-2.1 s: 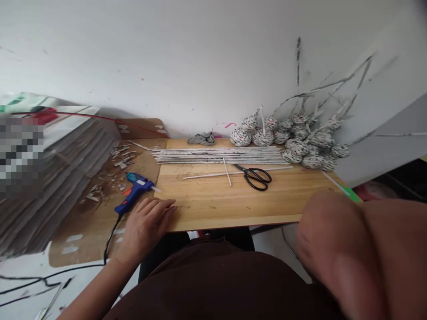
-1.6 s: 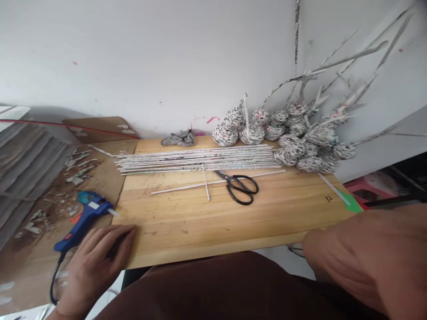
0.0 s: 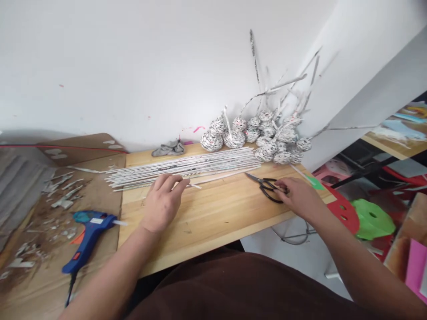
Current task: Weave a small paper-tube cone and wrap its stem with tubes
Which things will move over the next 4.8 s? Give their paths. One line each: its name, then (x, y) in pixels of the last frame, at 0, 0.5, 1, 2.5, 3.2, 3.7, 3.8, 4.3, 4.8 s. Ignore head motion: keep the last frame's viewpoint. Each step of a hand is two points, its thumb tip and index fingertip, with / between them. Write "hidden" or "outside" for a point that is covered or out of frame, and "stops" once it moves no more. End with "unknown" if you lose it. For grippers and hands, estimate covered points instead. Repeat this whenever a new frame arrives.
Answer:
short paper tube: (189, 184) (181, 226) (177, 241) outside (37, 194) (17, 211) (26, 211) hidden hidden
single long paper tube: (210, 180) (210, 180) (210, 180) (198, 183) (200, 183) (198, 176) (197, 176) (195, 182) (190, 183)
left hand: (179, 190)/(190, 184) (211, 227)/(206, 218) (199, 238)/(203, 236) outside (48, 211)/(47, 207) (19, 218)/(11, 215) (27, 219)/(25, 214) (39, 232)/(45, 220) (89, 198)/(87, 194)
right hand: (275, 190)/(273, 188) (204, 223)/(214, 222) (200, 241)/(206, 237) (212, 178)/(216, 179) (217, 176)/(217, 174) (216, 174)/(217, 176) (216, 175)/(216, 177) (211, 178)/(211, 179) (211, 176)/(212, 179)

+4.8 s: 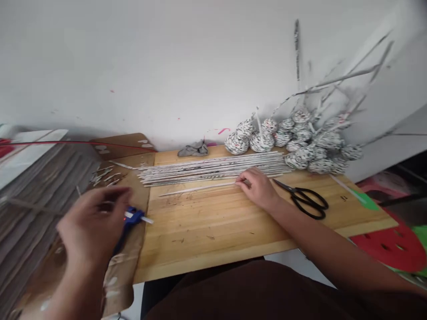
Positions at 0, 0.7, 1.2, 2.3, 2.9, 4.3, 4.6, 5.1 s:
large bundle of paper tubes: (217, 168) (217, 168) (206, 169) (199, 177) (187, 152) (296, 19) outside hidden
left hand: (129, 193)/(128, 189) (225, 200)/(224, 206) (222, 197)/(225, 200) (222, 196)/(222, 197) (221, 195)/(222, 196) (237, 181)/(218, 151) (220, 168)/(212, 162) (251, 188)/(240, 184)
right hand: (238, 181)/(240, 184) (228, 171)/(226, 165) (217, 168)/(216, 163) (218, 181)/(210, 168) (209, 155)/(205, 150) (204, 151)/(207, 156) (243, 172)/(243, 151) (224, 192)/(213, 165)

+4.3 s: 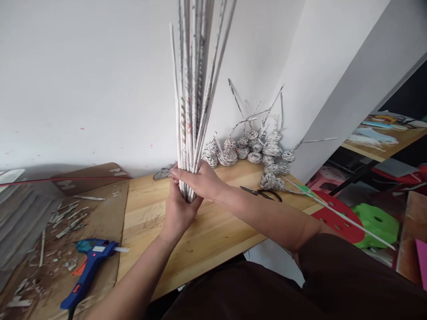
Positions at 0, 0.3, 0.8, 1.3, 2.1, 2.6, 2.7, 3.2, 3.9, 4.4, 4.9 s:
large bundle of paper tubes: (192, 107) (146, 89) (175, 153) (193, 191) (200, 209) (172, 230) (172, 231) (174, 229) (190, 219) (185, 206) (179, 206)
small bunch of four paper tubes: hidden hidden hidden hidden hidden hidden hidden hidden hidden (136, 194) (41, 215)
left hand: (202, 191)/(183, 169) (187, 184)/(181, 179) (209, 194)/(204, 193) (112, 203)/(136, 197) outside/(33, 196) outside/(20, 209) outside/(14, 211) outside (119, 196)/(138, 193) (133, 197)/(132, 185) (8, 208)/(35, 200)
right hand: (167, 171)/(171, 175) (201, 183)/(201, 166) (182, 199)/(177, 181) (204, 211)/(212, 208) (221, 216)/(222, 210) (222, 215)/(224, 211) (223, 214)/(224, 210) (224, 212)/(224, 207) (220, 209)/(217, 201) (210, 199)/(207, 191) (214, 195)/(209, 187)

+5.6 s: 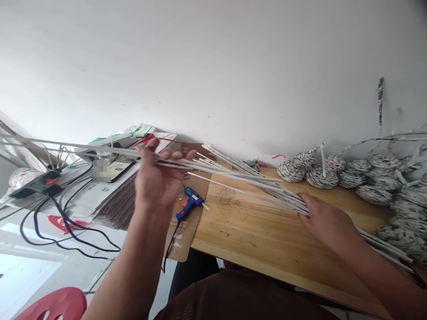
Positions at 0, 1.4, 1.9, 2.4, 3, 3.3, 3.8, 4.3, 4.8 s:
large bundle of paper tubes: (290, 199) (283, 179) (276, 175) (281, 185) (289, 191) stops
small bunch of four paper tubes: (157, 158) hidden hidden hidden (262, 119) (238, 129) (236, 142) (230, 164) (225, 161)
woven paper cone with long stem: (397, 237) (397, 237) (397, 237) (397, 237) (394, 244) (388, 239) (384, 237) (380, 235) (343, 217)
right hand: (304, 210)/(299, 201) (299, 190)/(294, 182) (297, 185)/(297, 180) (296, 201)/(305, 183) outside outside outside outside outside

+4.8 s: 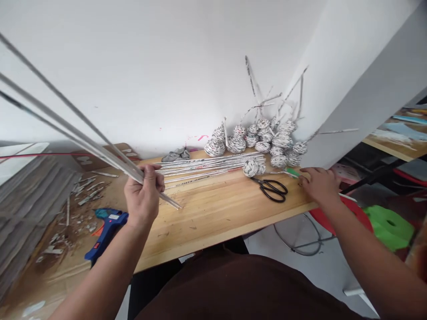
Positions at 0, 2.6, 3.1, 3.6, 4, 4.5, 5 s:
small bunch of four paper tubes: (113, 160) (216, 188) (217, 191) (217, 196) (198, 196) (208, 216) (203, 212)
left hand: (152, 165)/(158, 168) (142, 196)/(132, 178) (129, 190)/(133, 184) (158, 190)/(178, 187) (157, 185)/(165, 190) (161, 184)/(168, 190) (165, 185)/(174, 184)
right hand: (300, 174)/(299, 171) (213, 182)/(210, 178) unknown

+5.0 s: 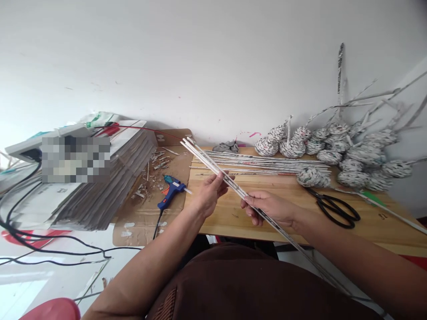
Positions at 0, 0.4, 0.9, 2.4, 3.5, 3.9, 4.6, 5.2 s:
small bunch of four paper tubes: (254, 205) (251, 207) (252, 209) (254, 200) (219, 184) (239, 201) (227, 187) (224, 188)
left hand: (223, 171)/(228, 172) (225, 174)/(227, 173) (223, 173)/(223, 175) (217, 164)/(220, 166) (209, 157)/(217, 159) (208, 157)/(215, 160) (211, 156)/(229, 158) (206, 159)/(228, 159)
right hand: (241, 196)/(243, 207) (240, 199)/(242, 209) (240, 200)/(240, 211) (242, 202)/(232, 195) (230, 198)/(234, 214) (243, 199)/(239, 210) (233, 198)/(235, 212) (231, 198)/(234, 214)

